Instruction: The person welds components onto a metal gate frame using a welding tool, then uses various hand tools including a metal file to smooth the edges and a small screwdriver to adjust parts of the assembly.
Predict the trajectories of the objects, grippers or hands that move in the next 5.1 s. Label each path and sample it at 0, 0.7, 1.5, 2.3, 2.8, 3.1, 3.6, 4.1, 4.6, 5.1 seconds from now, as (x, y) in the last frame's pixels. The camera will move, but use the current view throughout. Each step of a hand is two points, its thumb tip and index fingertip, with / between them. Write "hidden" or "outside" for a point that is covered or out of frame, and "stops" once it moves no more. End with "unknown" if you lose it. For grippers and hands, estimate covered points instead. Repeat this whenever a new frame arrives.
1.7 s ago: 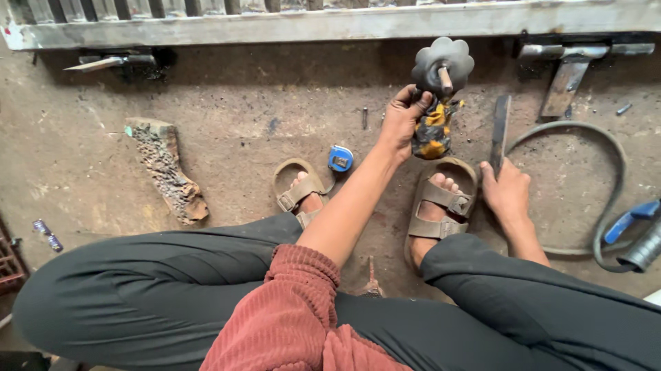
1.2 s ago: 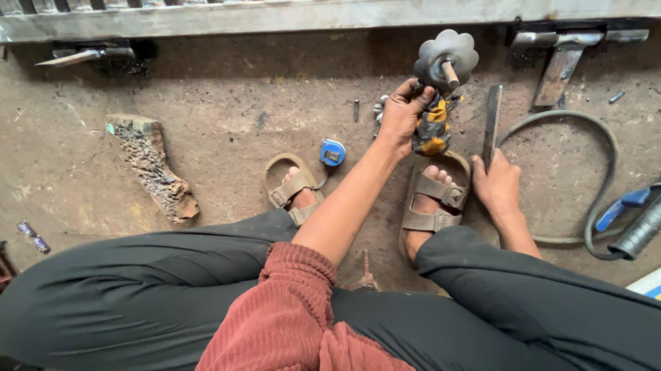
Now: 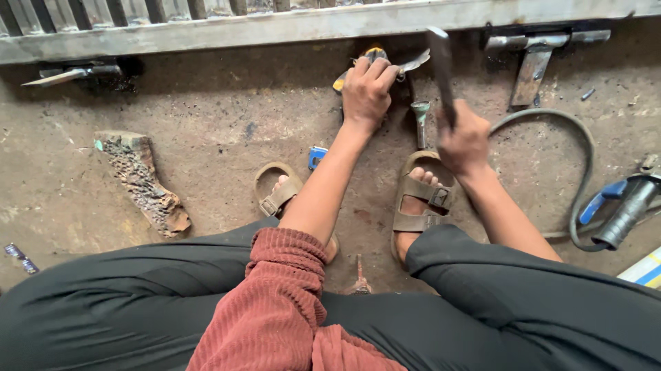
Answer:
scalloped flower-shaped metal disc: (413, 62) (407, 54) (397, 27) (404, 20) (410, 14) stops
yellow and black work glove: (359, 68) (356, 62) (409, 86) (374, 117) (352, 135) (352, 119) (388, 8) (402, 2) (384, 23) (404, 124)
flat metal bar: (442, 74) (477, 79) (481, 139) (485, 127) stops
short metal rod: hidden hidden hidden hidden hidden (377, 109) hidden hidden hidden (409, 88)
left hand: (386, 77)/(396, 69) (390, 80)/(393, 77) (390, 48)/(386, 47) (352, 96)/(345, 92) (378, 143)/(381, 136) (371, 135)/(373, 122) (375, 18)/outside (390, 6)/outside (378, 6)/outside (382, 98)/(390, 89)
right hand: (438, 110)/(447, 113) (462, 124)/(463, 131) (466, 162)/(467, 175) (491, 155)/(504, 162) (454, 170)/(466, 167) (452, 170)/(461, 168) (477, 175)/(486, 174) (586, 201)/(590, 200) (554, 188)/(559, 186) (484, 129)/(485, 120)

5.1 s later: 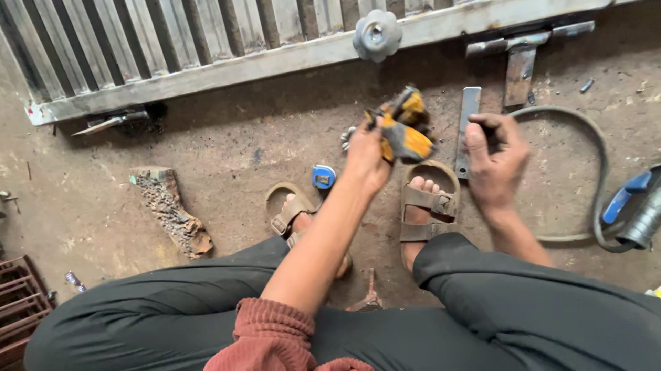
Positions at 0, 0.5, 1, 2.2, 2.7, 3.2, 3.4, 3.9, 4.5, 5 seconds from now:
yellow and black work glove: (403, 132) (427, 142) (427, 137) (376, 26) (381, 27) (377, 28) (377, 30) (382, 28) (382, 31) (384, 34)
blue and black welding electrode holder: (640, 208) (640, 208) (640, 208) (640, 208) (651, 188) (645, 183) (617, 174) (481, 132) (411, 132) (408, 133)
short metal rod: (402, 99) (428, 108) (442, 114) hidden hidden hidden hidden hidden hidden hidden
left hand: (378, 112)/(385, 103) (410, 131)/(424, 130) (411, 125)/(428, 121) (356, 22)/(362, 15) (362, 21)/(366, 15) (365, 26)/(362, 20) (363, 28)/(359, 23) (364, 27)/(363, 24) (365, 25)/(365, 26) (367, 27)/(368, 29)
right hand: (467, 126)/(470, 117) (429, 142)/(433, 131) (432, 137)/(431, 129) unknown

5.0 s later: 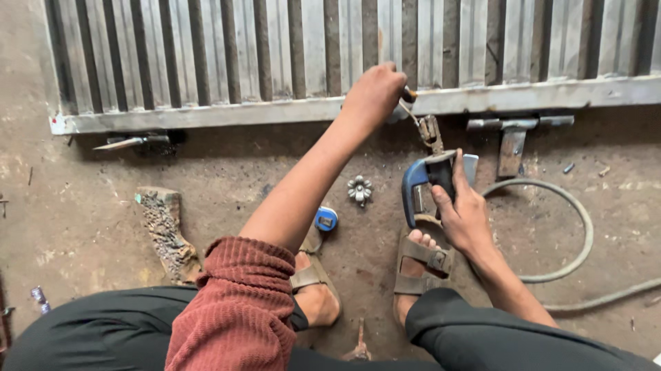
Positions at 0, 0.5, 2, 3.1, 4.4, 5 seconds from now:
yellow and black work glove: (408, 95) hidden (407, 96) hidden (408, 97) (387, 139)
blue and black welding electrode holder: (437, 177) (438, 196) (441, 186) (426, 186) (460, 192) (641, 285)
left hand: (395, 87)/(395, 89) (394, 87)/(401, 84) (394, 89)/(394, 89) (399, 97)/(405, 100) (397, 92)/(397, 88) (373, 120)/(363, 120)
right hand: (433, 187)/(464, 148) (437, 192)/(466, 149) (440, 192)/(478, 156) (429, 193)/(457, 154) (465, 197)/(509, 167) (626, 287)/outside

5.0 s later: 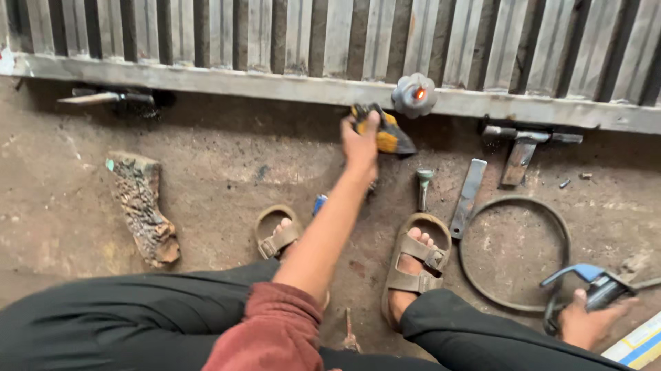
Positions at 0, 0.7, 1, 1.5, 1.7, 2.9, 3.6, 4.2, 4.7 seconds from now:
scalloped flower-shaped metal disc: (414, 95) (392, 139) (398, 130) (404, 142) (403, 144) (374, 143) (371, 143) (375, 156) (375, 156)
yellow and black work glove: (386, 134) (384, 165) (376, 155) (386, 170) (386, 172) (358, 163) (358, 164) (325, 141) (361, 301)
flat metal bar: (468, 198) (468, 198) (468, 198) (468, 198) (468, 198) (448, 182) (425, 178) (472, 234) (472, 234)
blue and black welding electrode holder: (597, 288) (587, 270) (583, 262) (576, 273) (565, 271) (570, 289) stops
short metal rod: (419, 94) (407, 129) (402, 143) (407, 153) (405, 155) (386, 157) (384, 154) (376, 161) (376, 161)
left hand: (377, 112)/(364, 112) (377, 150)/(373, 143) (369, 148)/(373, 133) (383, 153)/(382, 144) (382, 155)/(382, 147) (347, 155)/(351, 140) (349, 149)/(350, 137) (321, 131)/(318, 115) (363, 289)/(358, 267)
right hand: (576, 291)/(639, 301) (572, 219)/(631, 227) (563, 266)/(617, 272) (555, 283)/(612, 284) (554, 274)/(591, 265) (438, 208)/(457, 194) (412, 195)/(438, 172) (487, 227)/(505, 212) (581, 266)/(599, 235)

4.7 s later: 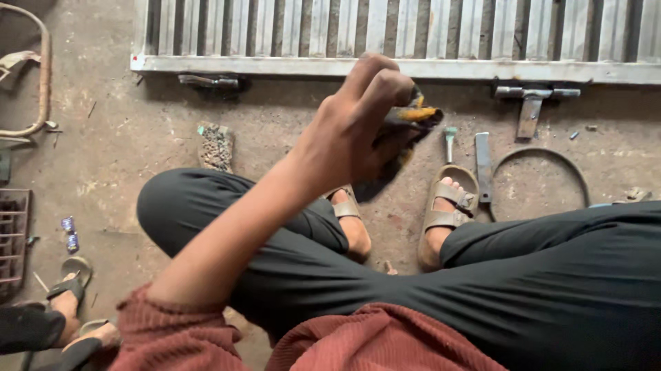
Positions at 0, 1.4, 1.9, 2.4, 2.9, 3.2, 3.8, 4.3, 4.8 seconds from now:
yellow and black work glove: (403, 134) (397, 164) (390, 178) (451, 48) (363, 56) (357, 84) (377, 89) (407, 89) (412, 77)
left hand: (403, 133)/(404, 92) (384, 170)/(384, 158) (377, 179)/(381, 169) (447, 9)/outside (371, 48)/(363, 25) (357, 72)/(348, 64) (377, 88)/(372, 77) (406, 96)/(406, 88) (406, 82)/(408, 80)
right hand: (581, 167)/(596, 149) (392, 236)/(380, 190) (482, 144)/(481, 117) (492, 60)/outside (472, 88)/(475, 61) (503, 95)/(510, 68) (516, 102)/(522, 71) (495, 112)/(495, 89) (480, 83)/(477, 60)

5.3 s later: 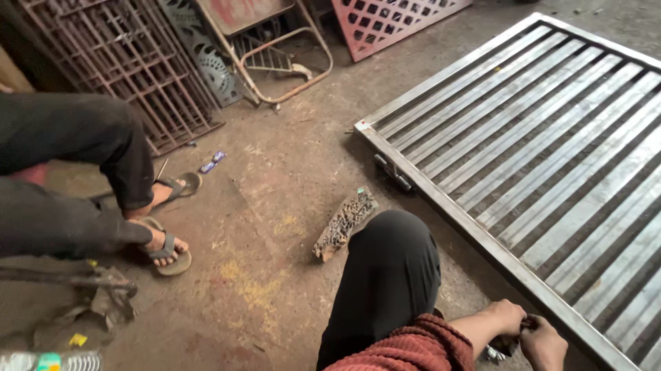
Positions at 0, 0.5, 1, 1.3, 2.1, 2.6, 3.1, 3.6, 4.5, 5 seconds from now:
scalloped flower-shaped metal disc: hidden hidden (515, 314) (515, 318) (517, 327) (522, 326) (522, 330) (529, 315) (550, 324) (512, 314)
yellow and black work glove: (506, 342) (514, 346) (498, 339) (493, 316) (493, 323) (493, 328) (485, 335) (493, 325) (511, 335) (475, 323)
short metal rod: hidden hidden hidden hidden (521, 346) (522, 344) (521, 349) (525, 343) (533, 334) (511, 334)
left hand: (522, 332)/(526, 323) (544, 343)/(540, 319) (521, 325)/(506, 311) (500, 294)/(491, 286) (496, 329)/(502, 317) (510, 320)/(507, 311) (509, 330)/(507, 315) (520, 319)/(516, 305) (520, 319)/(524, 313) (496, 316)/(498, 306)
right hand: (519, 317)/(525, 308) (517, 321)/(529, 324) (515, 328)/(523, 323) (522, 332)/(527, 328) (528, 347)/(539, 349) (531, 352)/(540, 353) (526, 356)/(547, 357) outside outside outside

